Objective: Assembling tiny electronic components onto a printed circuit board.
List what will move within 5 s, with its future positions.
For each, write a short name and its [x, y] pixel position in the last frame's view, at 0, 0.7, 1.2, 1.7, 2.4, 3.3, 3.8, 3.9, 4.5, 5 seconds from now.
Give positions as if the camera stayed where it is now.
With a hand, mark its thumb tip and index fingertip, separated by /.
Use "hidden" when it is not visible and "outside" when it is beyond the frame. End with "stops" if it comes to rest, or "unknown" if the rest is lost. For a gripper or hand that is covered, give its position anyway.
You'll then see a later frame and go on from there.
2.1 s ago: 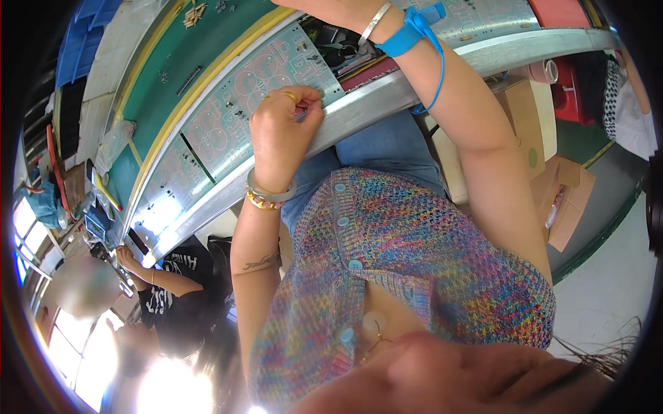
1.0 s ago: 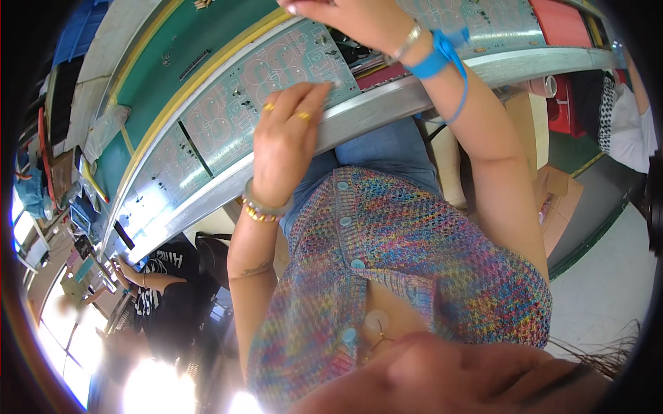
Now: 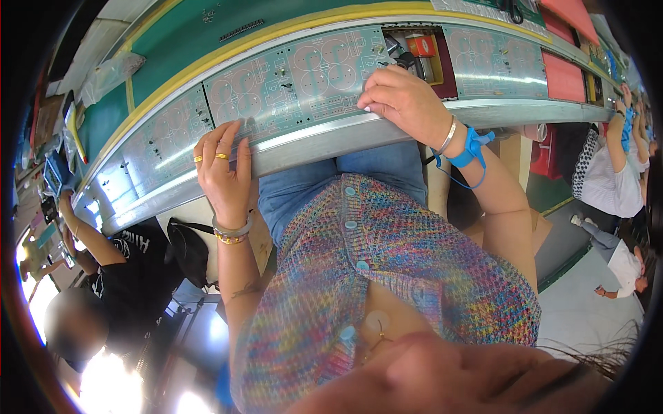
green printed circuit board: [171, 135] [137, 163] [137, 163] [137, 163] [137, 163] [137, 163] [137, 163] [137, 163] [137, 163] [152, 154]
left hand: [244, 141]/[239, 123] [208, 68]/[203, 63] outside outside outside [273, 142]/[274, 134] [279, 136]/[279, 130] [279, 135]/[278, 131] [282, 139]/[287, 126] [199, 165]/[177, 153]
right hand: [371, 109]/[366, 104] outside outside [314, 30]/[309, 24] [318, 33]/[312, 26] [312, 37]/[307, 31] [310, 38]/[310, 31] [308, 39]/[309, 32] [307, 45]/[301, 37] [293, 126]/[290, 119]

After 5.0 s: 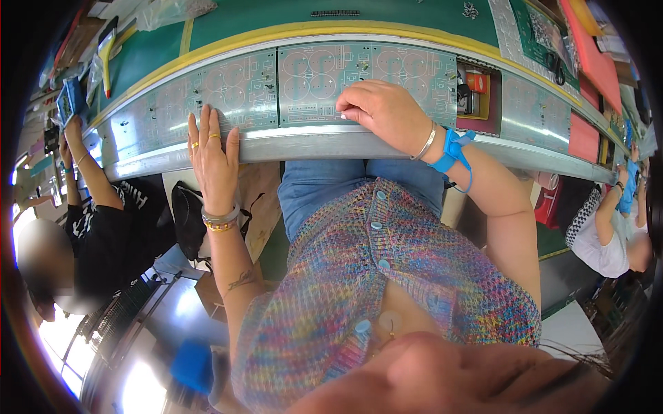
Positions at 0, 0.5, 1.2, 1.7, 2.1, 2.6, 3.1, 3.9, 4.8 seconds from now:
green printed circuit board: [370, 83] [368, 81] [429, 87] stops
green printed circuit board: [202, 98] [222, 93] [251, 87] [249, 90] [249, 90] [249, 90] [249, 90] [249, 90] [260, 93]
right hand: [346, 117]/[346, 110] [346, 118]/[344, 112] outside [381, 62]/[375, 53] [379, 57]/[377, 47] [378, 57]/[374, 48] [375, 54]/[370, 43] [376, 51]/[367, 43] [329, 114]/[329, 107]

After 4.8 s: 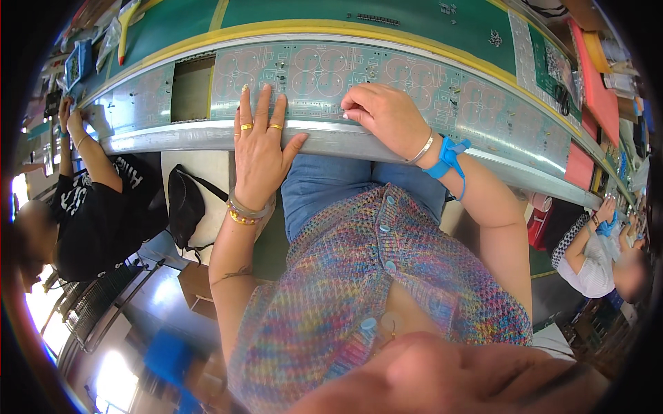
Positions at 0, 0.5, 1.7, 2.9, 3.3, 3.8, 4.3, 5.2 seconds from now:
green printed circuit board: [284, 83] [285, 80] [327, 85] [327, 85] [327, 85] [327, 85] [361, 86] [406, 89]
left hand: [306, 134]/[283, 99] [308, 133]/[286, 94] outside [301, 121]/[302, 113] [299, 122]/[300, 115] [295, 120]/[301, 113] [279, 99]/[271, 101] [337, 114]/[330, 96]
right hand: [349, 114]/[349, 108] [349, 119]/[343, 112] [411, 77]/[402, 63] [405, 75]/[403, 64] [403, 77]/[404, 66] [401, 74]/[400, 64] [381, 107]/[377, 97] [384, 121]/[384, 115]

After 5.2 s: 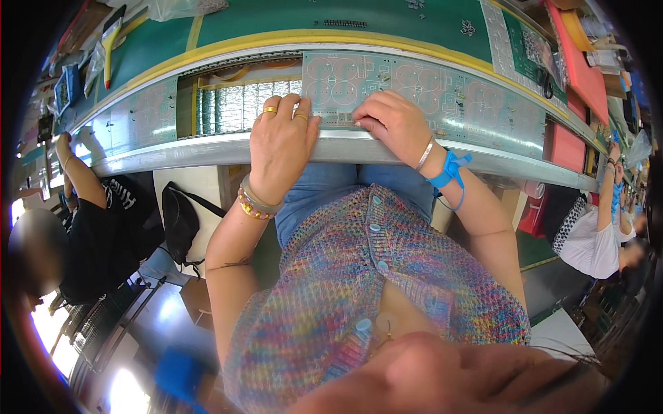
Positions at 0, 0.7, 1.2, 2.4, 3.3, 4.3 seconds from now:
green printed circuit board: [383, 89] [387, 88] [386, 88] [535, 128] stops
left hand: [316, 120]/[308, 103] [314, 120]/[309, 102] [314, 121]/[308, 101] outside unknown
right hand: [362, 122]/[362, 117] [366, 120]/[363, 115] [363, 126]/[355, 122] [402, 104]/[407, 81] [420, 107]/[429, 94] [427, 124]/[437, 109]

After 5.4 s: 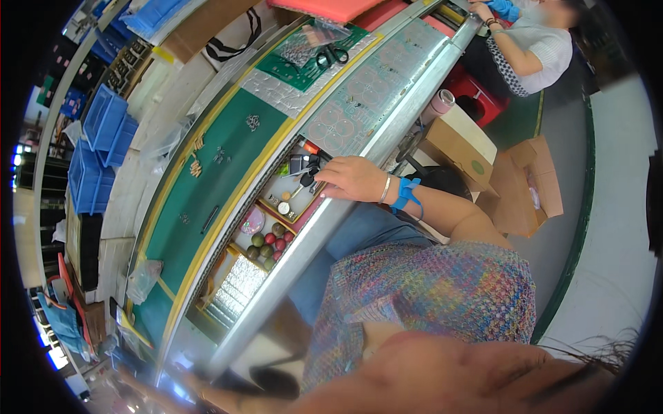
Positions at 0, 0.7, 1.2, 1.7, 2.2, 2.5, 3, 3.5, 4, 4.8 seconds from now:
green printed circuit board: [192, 347] [224, 290] [256, 242] stops
green printed circuit board: hidden [191, 346] [205, 321] stops
left hand: [151, 347]/[145, 348] [223, 337]/[206, 339] [262, 299]/[226, 289] [209, 234]/[200, 224] [215, 250]/[211, 245] [238, 291]/[235, 285] [242, 299]/[238, 292] [247, 295]/[245, 288] [242, 298]/[240, 294] [234, 284]/[229, 280]
right hand: [324, 199]/[320, 181] [285, 194]/[279, 191] [229, 199]/[223, 195] [236, 197]/[231, 193] [314, 176]/[307, 173] [312, 178]/[304, 175] [312, 177]/[304, 175] [282, 172]/[275, 171] [224, 202]/[221, 197] [243, 206]/[237, 202]

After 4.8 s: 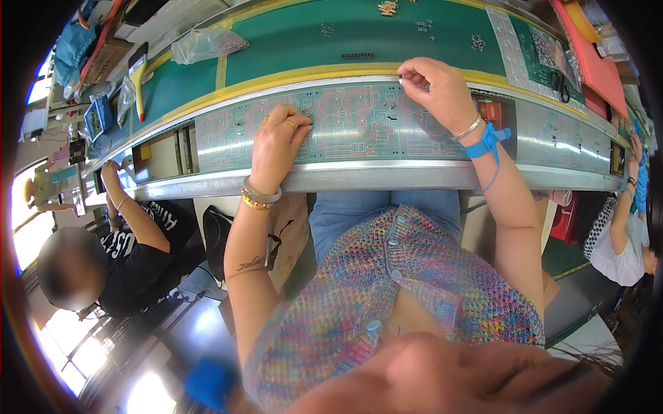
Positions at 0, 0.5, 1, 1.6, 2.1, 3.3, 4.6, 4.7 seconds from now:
left hand: [308, 128]/[307, 121] [333, 75]/[334, 66] [340, 58]/[340, 54] [339, 57]/[339, 55] [239, 128]/[237, 122] [302, 102]/[300, 94] [431, 63]/[433, 57] [433, 66]/[436, 60]
right hand: [406, 83]/[405, 74] [406, 110]/[406, 100] [405, 124]/[405, 117] [404, 125]/[404, 119] [407, 128]/[400, 116] [399, 139]/[399, 134] [447, 57]/[448, 54] [447, 58]/[449, 56]

